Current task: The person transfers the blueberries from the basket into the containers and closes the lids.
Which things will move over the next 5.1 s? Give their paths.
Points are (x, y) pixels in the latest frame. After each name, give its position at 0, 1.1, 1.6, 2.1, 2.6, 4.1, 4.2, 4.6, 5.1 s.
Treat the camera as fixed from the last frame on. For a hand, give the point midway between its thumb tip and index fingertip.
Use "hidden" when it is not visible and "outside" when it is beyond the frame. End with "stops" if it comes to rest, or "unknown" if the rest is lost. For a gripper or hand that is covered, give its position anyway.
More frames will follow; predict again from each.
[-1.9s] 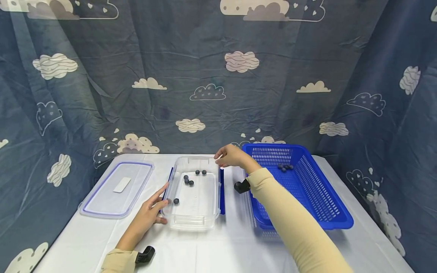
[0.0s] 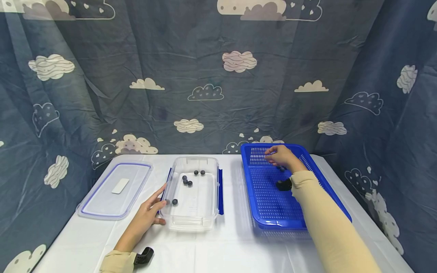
blueberry: hidden hidden hidden hidden hidden (282, 170) (282, 169) (279, 164) (271, 157)
right hand: (271, 156) (286, 167) (287, 168) (286, 168) (285, 168) (289, 170) (289, 169) (285, 164) (277, 157)

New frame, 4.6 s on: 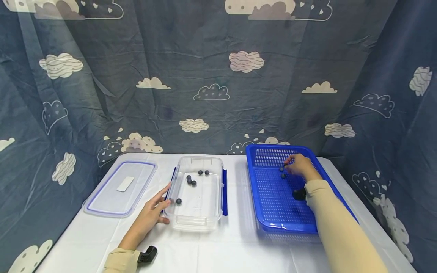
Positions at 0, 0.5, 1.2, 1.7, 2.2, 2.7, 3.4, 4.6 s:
blueberry: (285, 165) (277, 159) (265, 155) (254, 153) (240, 156) (223, 162) (206, 169) (183, 197)
right hand: (291, 166) (282, 159) (271, 155) (260, 154) (246, 157) (230, 162) (213, 170) (215, 169)

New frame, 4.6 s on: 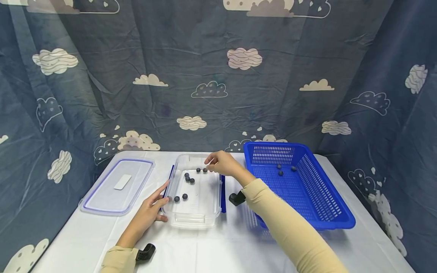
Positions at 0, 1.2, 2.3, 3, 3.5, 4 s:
right hand: (213, 166) (239, 157) (277, 162) (285, 173) stops

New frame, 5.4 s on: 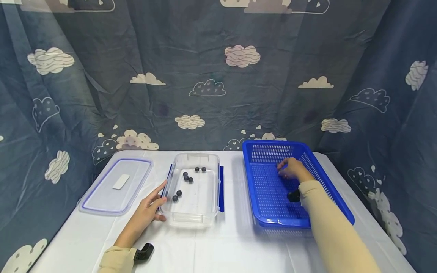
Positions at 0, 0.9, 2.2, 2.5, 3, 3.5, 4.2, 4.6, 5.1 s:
blueberry: (279, 169) (268, 158) (220, 156) (212, 161) (205, 167) (213, 181) stops
right hand: (285, 171) (273, 158) (225, 157) (217, 162) (210, 165) (217, 162) (236, 154) (255, 150) (272, 153)

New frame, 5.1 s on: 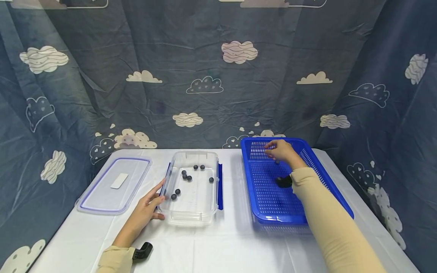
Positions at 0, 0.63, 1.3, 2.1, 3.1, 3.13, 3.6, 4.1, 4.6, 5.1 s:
blueberry: (277, 162) (276, 162) (275, 162) (274, 161) (271, 157) (270, 157) (270, 157) (264, 154) (254, 150) (236, 151)
right hand: (271, 150) (279, 158) (280, 162) (280, 163) (276, 158) (276, 157) (276, 156) (270, 154) (260, 151) (244, 151)

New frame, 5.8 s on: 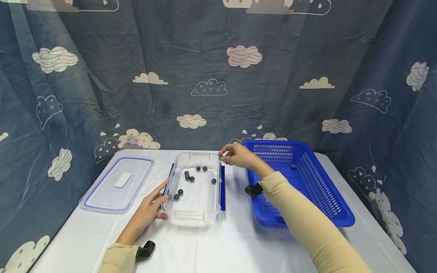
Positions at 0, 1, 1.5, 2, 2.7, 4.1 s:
blueberry: (221, 158) (210, 186) stops
right hand: (226, 158) (211, 165) (217, 161) (232, 152) (257, 152) (294, 163)

